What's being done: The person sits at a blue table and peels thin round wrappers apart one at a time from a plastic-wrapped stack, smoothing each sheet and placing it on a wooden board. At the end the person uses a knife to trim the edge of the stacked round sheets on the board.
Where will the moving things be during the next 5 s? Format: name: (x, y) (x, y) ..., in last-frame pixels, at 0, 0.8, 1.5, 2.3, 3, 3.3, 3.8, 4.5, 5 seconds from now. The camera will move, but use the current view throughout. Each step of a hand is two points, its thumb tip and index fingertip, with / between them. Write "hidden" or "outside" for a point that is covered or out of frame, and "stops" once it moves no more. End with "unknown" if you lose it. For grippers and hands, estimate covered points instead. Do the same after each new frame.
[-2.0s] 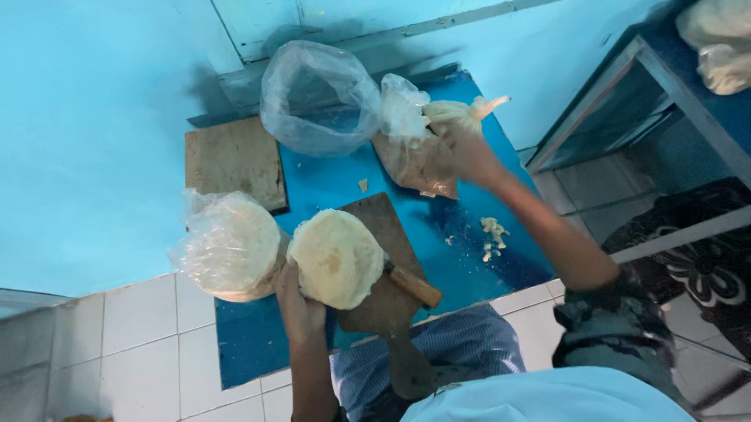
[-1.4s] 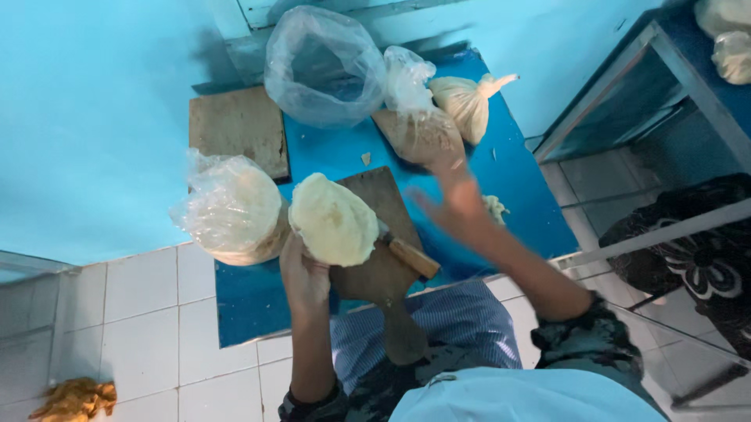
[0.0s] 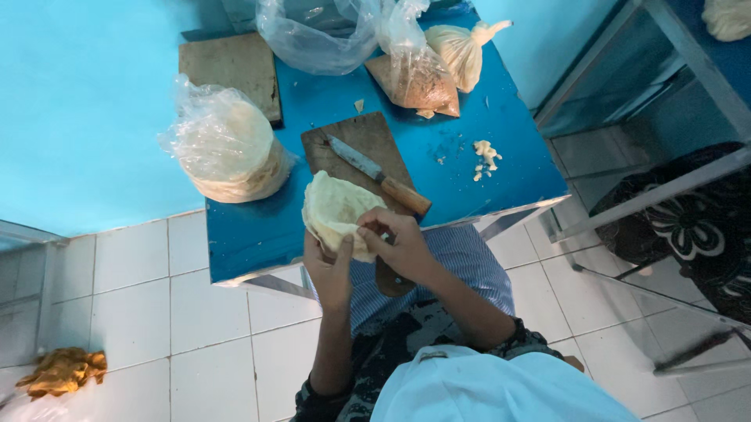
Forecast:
small stack of round wrappers: (338, 216) (330, 220) (339, 223) (301, 214) (252, 225) (258, 231) (276, 225) (287, 214) (276, 206)
wooden-handled knife: (379, 177) (379, 177) (379, 177) (379, 177) (379, 177) (379, 177) (385, 167) (380, 125) (401, 152)
thin round wrapper sheet: (352, 216) (353, 221) (362, 227) (364, 212) (424, 133) (358, 159) (360, 180) (363, 133) (347, 163)
left hand: (348, 238)/(324, 215) (350, 237)/(333, 222) (355, 234)/(342, 225) (273, 230)/(269, 203) (225, 256)/(209, 233) (229, 261)/(211, 238) (246, 247)/(232, 222) (264, 214)/(224, 201) (330, 160)/(327, 156)
right hand: (363, 232)/(362, 228) (350, 224)/(358, 218) (356, 231)/(367, 220) (401, 199)/(401, 194) (428, 135)/(431, 131) (364, 215)/(364, 162) (403, 187)/(372, 152) (418, 148)/(402, 122) (414, 162)/(413, 130)

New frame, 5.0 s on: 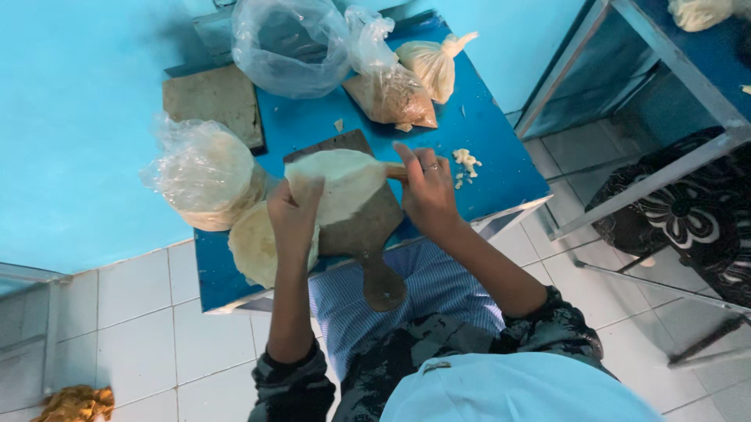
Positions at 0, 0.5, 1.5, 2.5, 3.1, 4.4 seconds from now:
wooden-handled knife: (387, 170) (403, 169) (403, 163) stops
thin round wrapper sheet: (337, 184) (351, 168) (347, 186) (342, 181) stops
left hand: (320, 182)/(317, 178) (338, 145)/(333, 146) (323, 172)/(319, 152) (311, 236)/(305, 229) (307, 232)/(299, 228) (282, 212)/(266, 213)
right hand: (404, 176)/(398, 145) (412, 193)/(424, 158) (354, 164)/(354, 142) (328, 228)/(312, 205) (326, 230)/(309, 206) (307, 260)/(285, 237)

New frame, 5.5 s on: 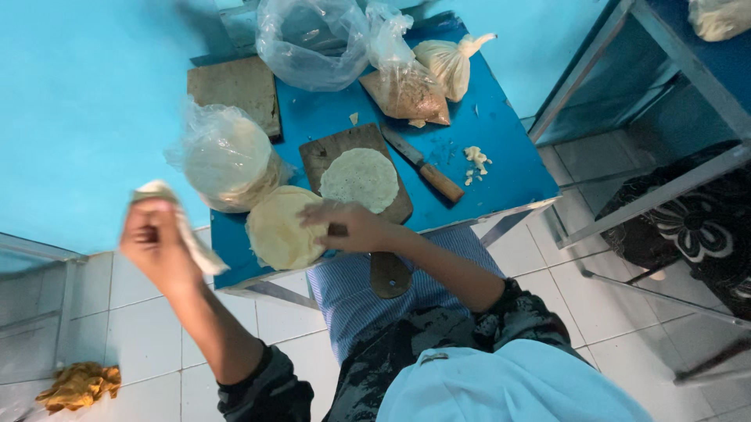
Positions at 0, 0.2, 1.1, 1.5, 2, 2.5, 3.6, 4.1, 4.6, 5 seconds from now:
thin round wrapper sheet: (182, 225) (294, 243) (394, 251) (389, 244) (380, 256) (378, 254) (366, 258) (379, 264) (371, 262) (367, 267)
left hand: (163, 194)/(169, 205) (249, 220)/(257, 212) (379, 242)/(374, 234) (384, 248)/(374, 244) (376, 254)/(371, 251) (354, 249)/(358, 244) (326, 249)/(324, 252) (370, 248)/(364, 255) (366, 253)/(364, 255) (346, 249)/(347, 256)
right hand: (318, 243)/(302, 224) (337, 232)/(321, 202) (396, 237)/(403, 212) (392, 245)/(398, 214) (385, 254)/(389, 223) (392, 243)/(395, 219) (395, 242)/(406, 211) (389, 252)/(395, 222) (376, 265)/(378, 214) (389, 256)/(398, 220)

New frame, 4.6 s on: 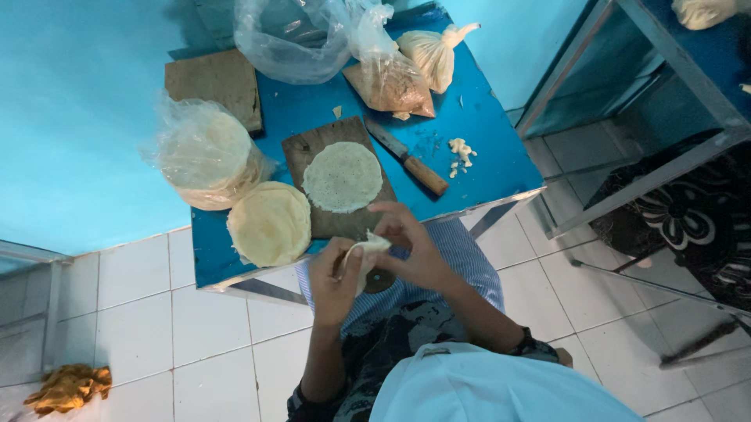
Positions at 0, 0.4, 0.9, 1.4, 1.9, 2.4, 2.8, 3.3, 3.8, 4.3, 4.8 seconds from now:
thin round wrapper sheet: (365, 257) (361, 262) (377, 266) (382, 271) (375, 274) (377, 253) (361, 258) (374, 260) (356, 245) (389, 235) (364, 246)
thin torn wrapper sheet: hidden hidden hidden hidden hidden hidden (381, 257) (386, 260) (369, 253) (398, 229) (386, 244)
left hand: (360, 247)/(357, 250) (340, 245)/(340, 251) (377, 256)/(363, 263) (373, 259)/(365, 257) (376, 266)/(364, 253) (362, 253)/(360, 251) (327, 250)/(326, 255) (371, 253)/(363, 243) (342, 233)/(341, 227) (377, 262)/(361, 243) (331, 225)/(327, 221)
right hand: (370, 260)/(371, 208) (383, 251)/(391, 213) (392, 246)/(393, 221) (382, 262)/(386, 224) (391, 256)/(398, 230) (387, 266)/(388, 216) (397, 238)/(402, 210) (394, 245)/(395, 219) (366, 276)/(364, 214) (404, 220)/(410, 192) (384, 248)/(390, 205)

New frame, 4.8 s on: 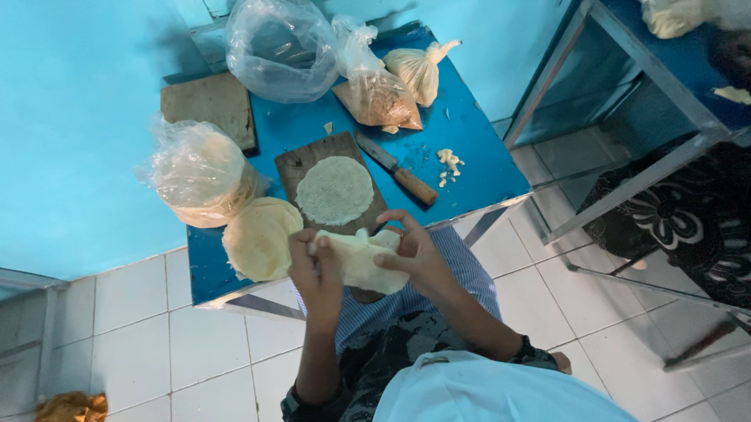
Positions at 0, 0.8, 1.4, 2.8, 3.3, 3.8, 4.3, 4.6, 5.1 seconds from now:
thin round wrapper sheet: (356, 260) (279, 231) (361, 255) (341, 190) (339, 182) (339, 182) (339, 182) (339, 182) hidden
thin torn wrapper sheet: (378, 258) (406, 263) (403, 240) (379, 169) (347, 166) (352, 189) (330, 147) (346, 202) (343, 196)
left hand: (322, 241)/(318, 237) (246, 210)/(245, 211) (372, 240)/(381, 213) (323, 162)/(309, 140) (345, 161)/(332, 155) (359, 189)/(347, 156) (315, 159)/(310, 138) (329, 217)/(330, 204) (337, 228)/(334, 214)
right hand: (376, 262)/(380, 219) (412, 271)/(394, 231) (386, 245)/(356, 197) (351, 137)/(344, 104) (352, 157)/(346, 117) (359, 161)/(346, 133) (351, 144)/(347, 125) (373, 207)/(355, 183) (378, 215)/(360, 201)

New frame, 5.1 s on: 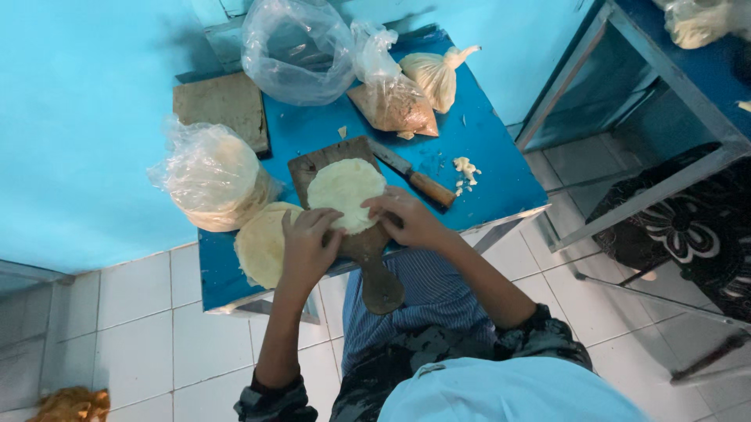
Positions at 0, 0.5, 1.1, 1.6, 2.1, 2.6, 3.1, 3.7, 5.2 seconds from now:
thin round wrapper sheet: hidden hidden (285, 232) (286, 236) (255, 247) (255, 248) (249, 238) (290, 248) (343, 200)
left hand: (341, 232)/(339, 218) (312, 248)/(307, 245) (318, 238)/(300, 236) (275, 239)/(270, 239) (210, 246)/(215, 250) (266, 256)/(212, 233) (249, 254)/(243, 244) (295, 267)/(292, 242) (328, 204)/(325, 188)
right hand: (382, 220)/(365, 205) (373, 226)/(363, 214) (328, 240)/(306, 224) (328, 245)/(299, 233) (325, 250)/(298, 236) (310, 270)/(279, 256) (309, 273)/(282, 253) (318, 232)/(298, 190) (359, 196)/(344, 168)

